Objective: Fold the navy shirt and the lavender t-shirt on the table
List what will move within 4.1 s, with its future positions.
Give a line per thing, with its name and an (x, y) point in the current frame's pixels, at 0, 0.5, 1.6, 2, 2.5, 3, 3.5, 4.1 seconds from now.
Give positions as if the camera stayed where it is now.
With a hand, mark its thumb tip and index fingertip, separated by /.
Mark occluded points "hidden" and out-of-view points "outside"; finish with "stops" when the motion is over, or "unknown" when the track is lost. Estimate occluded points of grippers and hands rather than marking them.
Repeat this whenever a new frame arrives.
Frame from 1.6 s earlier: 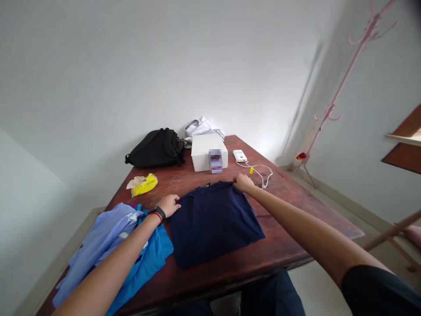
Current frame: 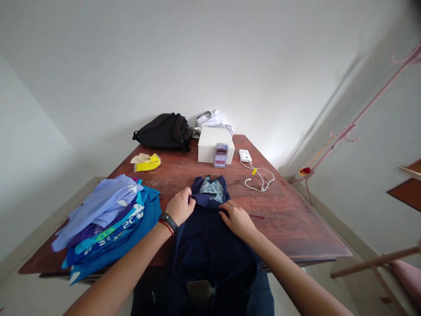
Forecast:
navy shirt with patterned sleeves: (212, 235) (210, 231) (209, 226) (208, 227) (208, 228) (211, 234) (211, 238) (209, 245)
left hand: (189, 199)/(190, 198) (176, 201)/(183, 188) (198, 201)/(197, 185) (206, 190)/(205, 183) (204, 188)/(207, 188) (202, 247)/(212, 231) (196, 205)/(195, 200) (183, 215)/(184, 215)
right hand: (223, 211)/(219, 209) (257, 204)/(255, 198) (232, 196)/(230, 186) (213, 206)/(209, 202) (214, 205)/(213, 206) (229, 191)/(224, 183) (234, 204)/(231, 201) (246, 248)/(245, 242)

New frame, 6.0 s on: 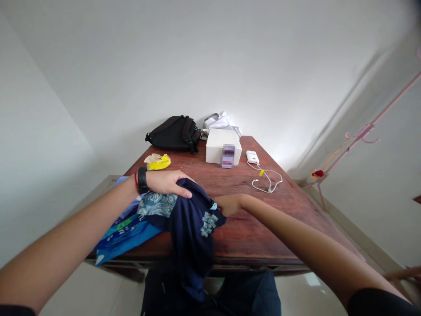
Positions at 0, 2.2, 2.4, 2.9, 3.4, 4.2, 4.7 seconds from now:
navy shirt with patterned sleeves: (191, 228) (224, 227) (222, 223) (222, 227) (220, 224) stops
pile of lavender and blue t-shirts: (125, 225) (125, 225) (125, 225) (125, 225) (125, 225) (148, 182) (155, 173)
left hand: (193, 199)/(203, 194) (190, 162)/(184, 164) (197, 165)/(192, 166) (194, 177)/(192, 174) (142, 235)/(146, 195) (145, 192)/(153, 171) (156, 193)/(159, 171)
right hand: (220, 218)/(208, 220) (281, 168)/(278, 166) (246, 166)/(248, 168) (237, 176)/(239, 175) (231, 207)/(230, 197) (230, 209)/(228, 201) (231, 209)/(229, 201)

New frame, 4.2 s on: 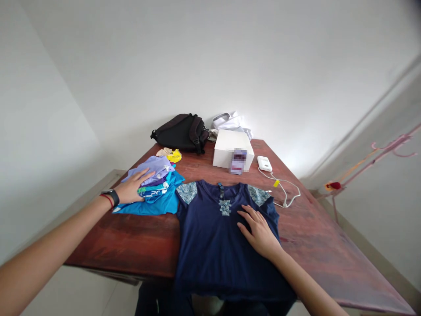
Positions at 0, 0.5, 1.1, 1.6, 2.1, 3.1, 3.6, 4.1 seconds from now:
navy shirt with patterned sleeves: (227, 239) (227, 239) (227, 239) (227, 239) (227, 239) (228, 239) (230, 257) (220, 233)
pile of lavender and blue t-shirts: (148, 186) (157, 176) stops
left hand: (144, 195)/(155, 173) (156, 198)/(161, 173) (220, 220)/(215, 202) (216, 220)/(217, 203) (196, 230)/(201, 213) (171, 274)/(193, 272) (174, 259)/(188, 256) (181, 226)/(194, 215)
right hand: (240, 224)/(237, 213) (240, 224)/(237, 213) (229, 221)/(225, 205) (226, 225)/(223, 207) (249, 236)/(244, 219) outside (284, 315)/outside (278, 234)/(271, 223)

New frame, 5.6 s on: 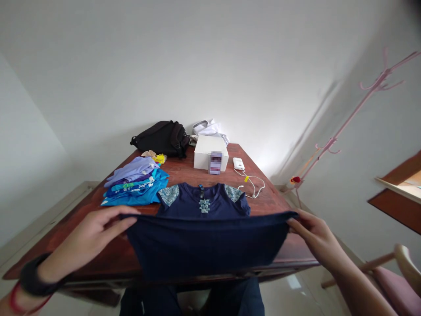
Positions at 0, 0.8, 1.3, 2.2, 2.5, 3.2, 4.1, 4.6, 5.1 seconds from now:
navy shirt with patterned sleeves: (207, 233) (204, 215) (204, 212) (204, 227) (205, 234) stops
left hand: (134, 225)/(133, 217) (173, 182)/(174, 176) (168, 226)/(162, 213) (149, 266)/(152, 268) unknown
right hand: (284, 219)/(279, 219) (234, 184)/(235, 185) (241, 222)/(243, 218) (257, 256)/(254, 255) (257, 247)/(253, 239) (238, 196)/(240, 193) (247, 201)/(246, 200) (286, 219)/(285, 217) (244, 197)/(242, 198)

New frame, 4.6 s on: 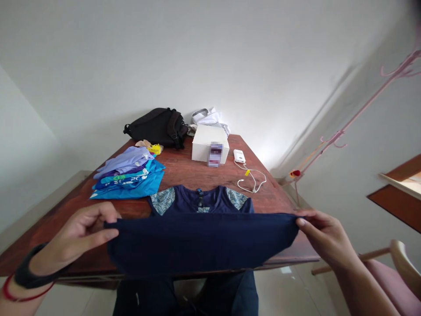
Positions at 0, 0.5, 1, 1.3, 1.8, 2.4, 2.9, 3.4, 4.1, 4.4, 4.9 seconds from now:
left hand: (124, 225)/(117, 223) (162, 186)/(160, 187) (165, 187)/(163, 180) (207, 214)/(211, 200) (200, 222)/(201, 204) (173, 219)/(170, 202) (208, 277)/(214, 237) (174, 253)/(174, 232) (155, 250)/(151, 228) (160, 241)/(157, 223) (147, 202)/(166, 198)
right hand: (292, 219)/(290, 216) (244, 191)/(243, 192) (242, 190)/(241, 186) (212, 209)/(210, 194) unknown

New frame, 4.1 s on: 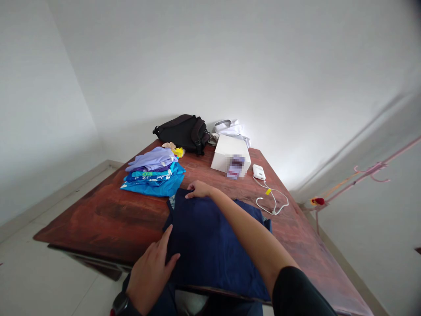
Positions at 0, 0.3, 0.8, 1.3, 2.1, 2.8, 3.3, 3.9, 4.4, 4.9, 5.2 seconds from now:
navy shirt with patterned sleeves: (216, 241) (216, 241) (221, 243) (226, 241) (252, 252) (250, 252) (248, 251) stops
left hand: (171, 251)/(169, 228) (177, 244)/(176, 225) (168, 201)/(185, 201) (177, 190)/(188, 191) (268, 210)/(269, 213) (257, 206)/(249, 195) (237, 213)/(228, 205) (251, 234)/(260, 221) (241, 237)/(244, 219) (242, 232)/(241, 216) (251, 225)/(254, 212)
right hand: (186, 198)/(187, 193) (188, 194)/(188, 191) (154, 297)/(165, 261) (181, 264)/(180, 260) (282, 297)/(280, 296) (286, 294)/outside (238, 238)/(236, 223) (228, 244)/(222, 225) (246, 222)/(247, 208) (246, 222)/(247, 208) (250, 223)/(249, 209)

